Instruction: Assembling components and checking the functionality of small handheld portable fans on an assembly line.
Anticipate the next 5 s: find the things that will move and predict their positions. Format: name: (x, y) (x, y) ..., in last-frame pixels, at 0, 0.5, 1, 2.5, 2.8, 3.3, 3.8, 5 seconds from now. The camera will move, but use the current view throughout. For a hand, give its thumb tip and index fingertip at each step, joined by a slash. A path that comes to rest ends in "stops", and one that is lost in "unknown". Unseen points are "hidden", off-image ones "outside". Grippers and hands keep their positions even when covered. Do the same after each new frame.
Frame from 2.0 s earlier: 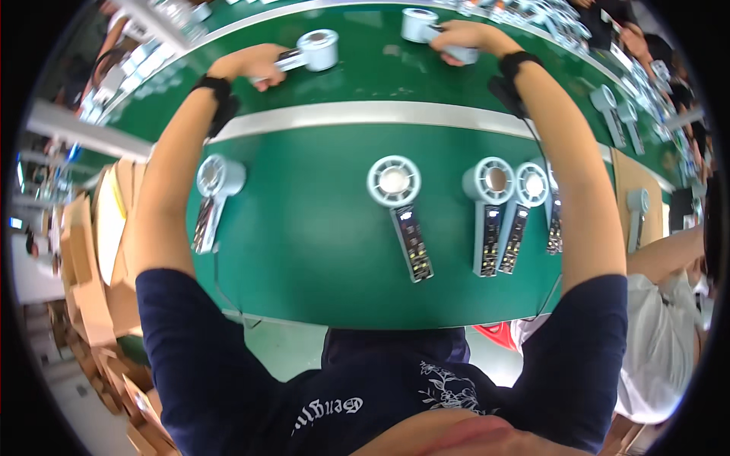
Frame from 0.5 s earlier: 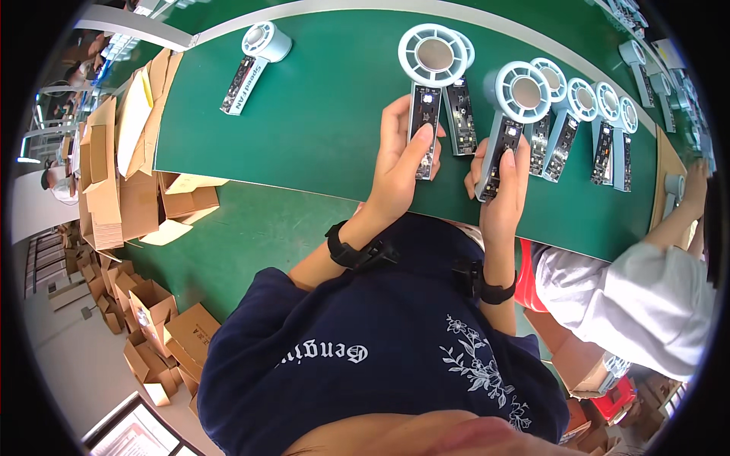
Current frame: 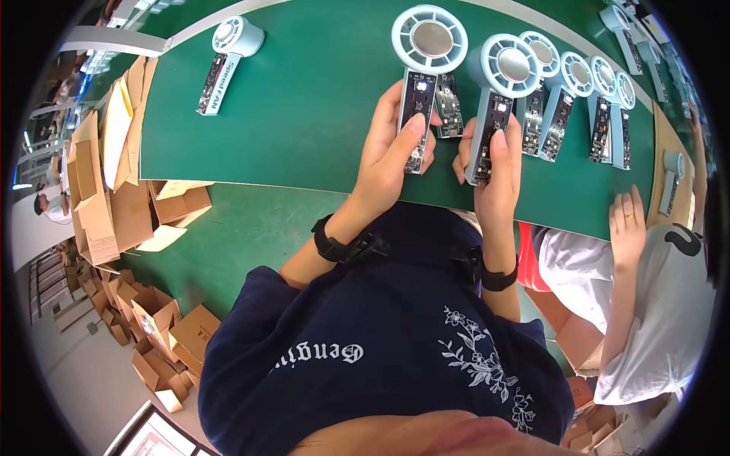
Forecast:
light blue handheld fan: (423, 80) (407, 79) (395, 79) (390, 81) (393, 80) (433, 92) (411, 86) (415, 87)
left hand: (416, 116)/(417, 85) (408, 114)/(410, 81) (399, 109)/(399, 80) (389, 108)/(409, 99) (394, 109)/(407, 90) (423, 114)/(425, 90) (411, 108)/(411, 86) (417, 112)/(416, 86)
right hand: (501, 132)/(486, 109) (505, 129)/(481, 115) (507, 128)/(481, 117) (501, 131)/(485, 107) (504, 131)/(483, 112) (513, 120)/(481, 117) (500, 125)/(475, 122) (496, 126)/(477, 114)

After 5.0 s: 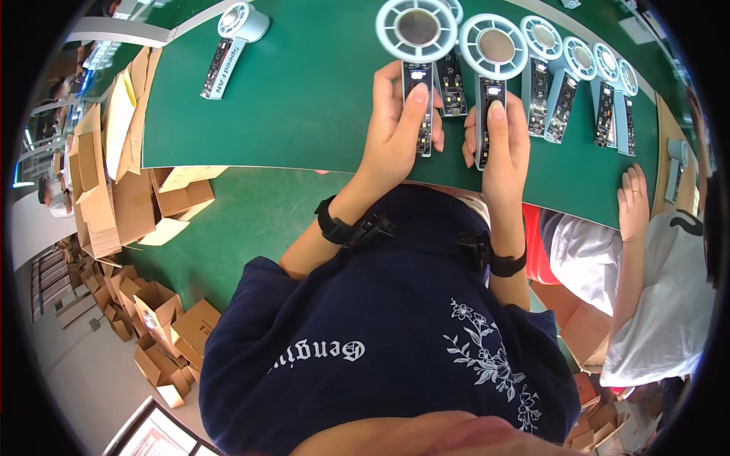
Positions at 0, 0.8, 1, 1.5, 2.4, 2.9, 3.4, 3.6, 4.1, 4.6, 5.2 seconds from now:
light blue handheld fan: (417, 68) (496, 64) (493, 67) (501, 74) stops
light blue handheld fan: (493, 84) (629, 154) (590, 153) (586, 131) stops
light blue handheld fan: hidden outside outside outside outside (373, 29) (379, 80) (380, 81) (389, 79) (386, 78) (395, 84)
light blue handheld fan: hidden outside outside outside outside (501, 47) (483, 100) (479, 108) (482, 104) (476, 96) (475, 97)
left hand: (420, 91)/(418, 67) (519, 79)/(513, 91) (511, 77)/(511, 92) outside outside (373, 64)/(397, 59) (374, 91)/(389, 70) (380, 101)/(393, 79) (392, 103)/(396, 82) (391, 102)/(400, 84) (397, 106)/(403, 83)
right hand: (499, 106)/(480, 95) (601, 156)/(602, 139) (573, 159)/(574, 155) (614, 115)/(623, 112) outside (531, 79)/(488, 91) (497, 134)/(471, 122) (488, 143)/(463, 126) (491, 133)/(466, 136) (484, 127)/(462, 127) (483, 125)/(461, 128)

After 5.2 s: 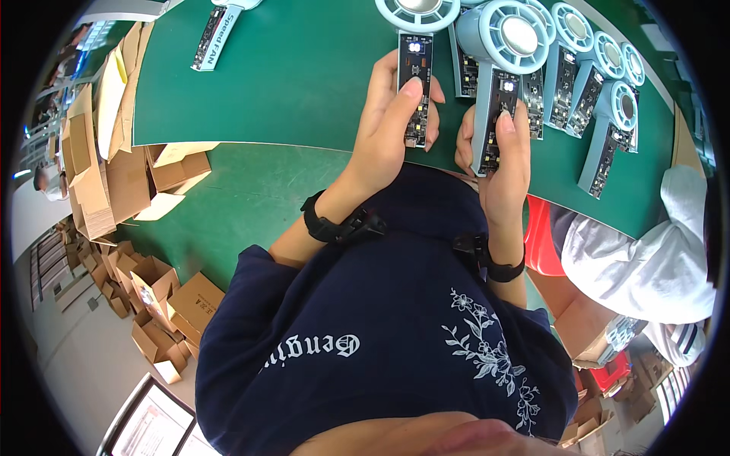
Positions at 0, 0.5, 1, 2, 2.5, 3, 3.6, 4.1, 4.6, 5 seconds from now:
light blue handheld fan: (415, 55) (413, 55) (412, 55) (414, 50) (405, 34) (405, 24) (404, 19) (422, 9) (438, 19) (438, 19)
light blue handheld fan: (504, 80) (505, 81) (505, 80) (507, 77) (593, 130) (628, 142) (642, 169) (628, 154) (652, 129) (652, 129)
left hand: (414, 80)/(420, 55) (410, 81)/(417, 56) (409, 81)/(416, 56) (408, 71)/(420, 55) (392, 69)/(414, 53) (397, 52)/(411, 45) (382, 39)/(405, 37) (396, 19)/(421, 35) (385, 35)/(385, 50) (246, 12)/(229, 6)
right hand: (509, 111)/(483, 111) (510, 114)/(484, 111) (509, 113)/(484, 112) (519, 108)/(489, 107) (573, 159)/(575, 137) (614, 162)/(633, 158) (624, 184)/(625, 172) (620, 170)/(602, 162) (567, 103)/(561, 84) (543, 196)/(540, 200)

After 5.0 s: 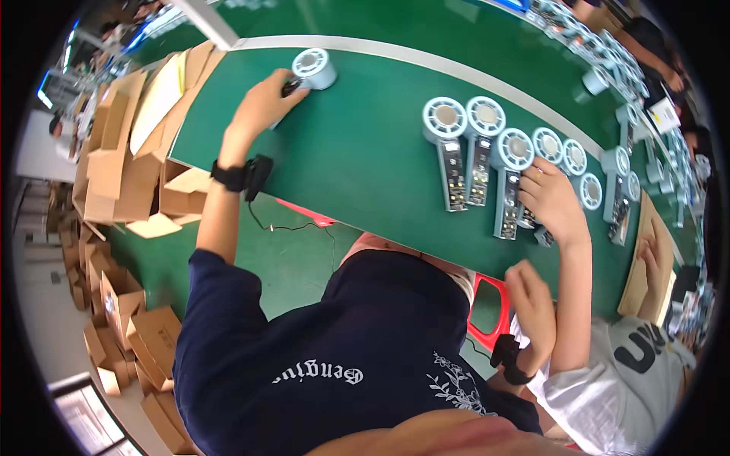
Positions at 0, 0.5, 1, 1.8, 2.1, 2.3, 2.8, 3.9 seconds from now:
light blue handheld fan: (511, 177) (511, 177) (503, 168) (565, 190) (570, 193) stops
light blue handheld fan: (448, 148) (448, 148) (448, 146) (513, 158) (519, 166) stops
light blue handheld fan: (481, 144) (481, 144) (481, 144) (540, 179) stops
light blue handheld fan: hidden hidden hidden (574, 55) (574, 55) (574, 55) (537, 33) (412, 142)
light blue handheld fan: hidden hidden hidden (604, 96) (604, 96) (604, 96) (581, 74) (493, 175)
left hand: (306, 92)/(291, 79) (299, 96)/(275, 75) (459, 208)/(481, 174) (509, 226)/(532, 208) (526, 99)/(511, 80) (514, 42)/(496, 27) (529, 44)/(513, 16) (397, 139)/(415, 142)
right hand: (510, 276)/(507, 279) (443, 234)/(443, 217) (502, 209)/(520, 191) (556, 218)/(575, 208) (601, 119)/(606, 118) (581, 84)/(594, 97) (554, 90)/(564, 99) (498, 186)/(463, 183)

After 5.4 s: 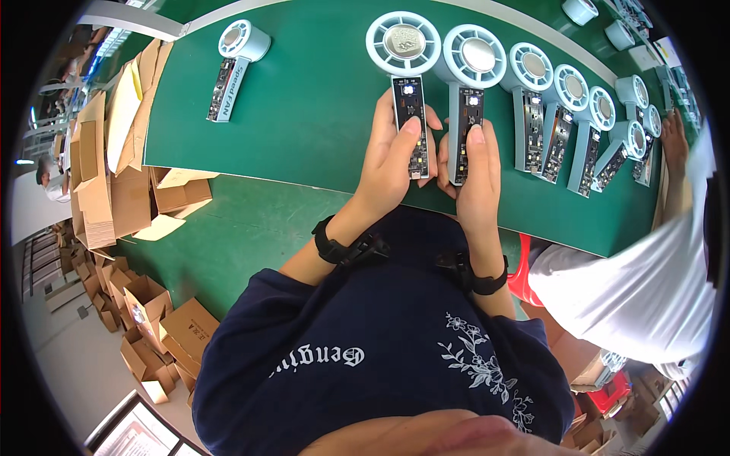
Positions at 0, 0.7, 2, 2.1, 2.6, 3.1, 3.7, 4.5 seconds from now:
light blue handheld fan: (407, 84) (403, 84) outside outside outside outside outside hidden
light blue handheld fan: (471, 93) (465, 95) (474, 99) (474, 104) (454, 117) (458, 107) (457, 107) (482, 94)
left hand: (411, 117)/(418, 86) (406, 118)/(413, 83) outside outside outside outside outside outside
right hand: (479, 129)/(449, 130) (476, 128)/(450, 129) (473, 138)/(448, 140) (473, 143)/(452, 146) (467, 151)/(454, 148) (481, 139)/(464, 139) (473, 142)/(454, 143) (478, 138)/(456, 141)

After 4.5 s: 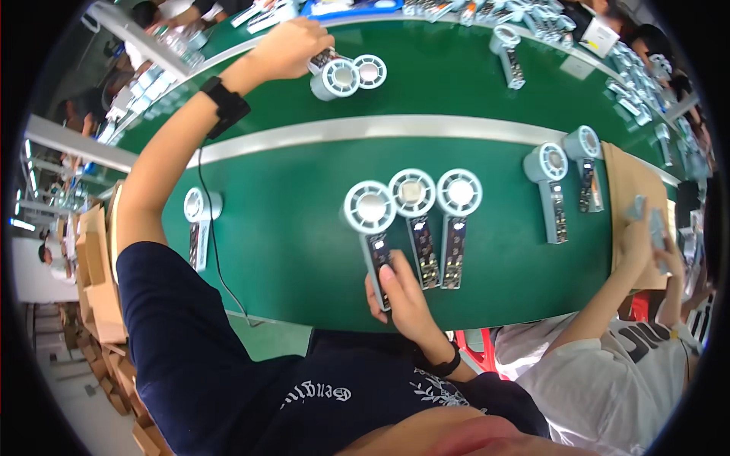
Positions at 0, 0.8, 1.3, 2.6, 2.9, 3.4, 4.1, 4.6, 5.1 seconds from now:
light blue handheld fan: (417, 221) (417, 221) (417, 221) (417, 221) (417, 221) (455, 208) (423, 223) stops
light blue handheld fan: (456, 221) (456, 221) (456, 221) (456, 221) (456, 221) (487, 233) (446, 261) (446, 261) hidden
light blue handheld fan: (374, 235) (396, 223) (432, 235) (516, 193) (506, 190) (518, 180) hidden hidden hidden
light blue handheld fan: (332, 73) (239, 218) (244, 233) (244, 233) (244, 233) (244, 233) (252, 230) (294, 230) (313, 221)
light blue handheld fan: (363, 71) (251, 181) stops
light blue handheld fan: (508, 54) (508, 54) hidden (350, 82) (339, 220) (414, 183) (181, 351) (236, 304) (259, 282)
left hand: (314, 61)/(324, 51) (239, 233)/(227, 195) (263, 244)/(277, 192) (358, 103)/(357, 100) (349, 231)/(348, 221) (444, 210)/(433, 207) (205, 338)/(214, 323) (248, 311)/(259, 299) (264, 296)/(274, 279)
right hand: (381, 270)/(368, 273) (404, 257)/(387, 255) (438, 269)/(418, 253) (523, 206)/(507, 215) (514, 193)/(500, 208) (524, 183)/(509, 201) (236, 272)/(225, 257) (300, 263)/(283, 261) (304, 267)/(319, 237)

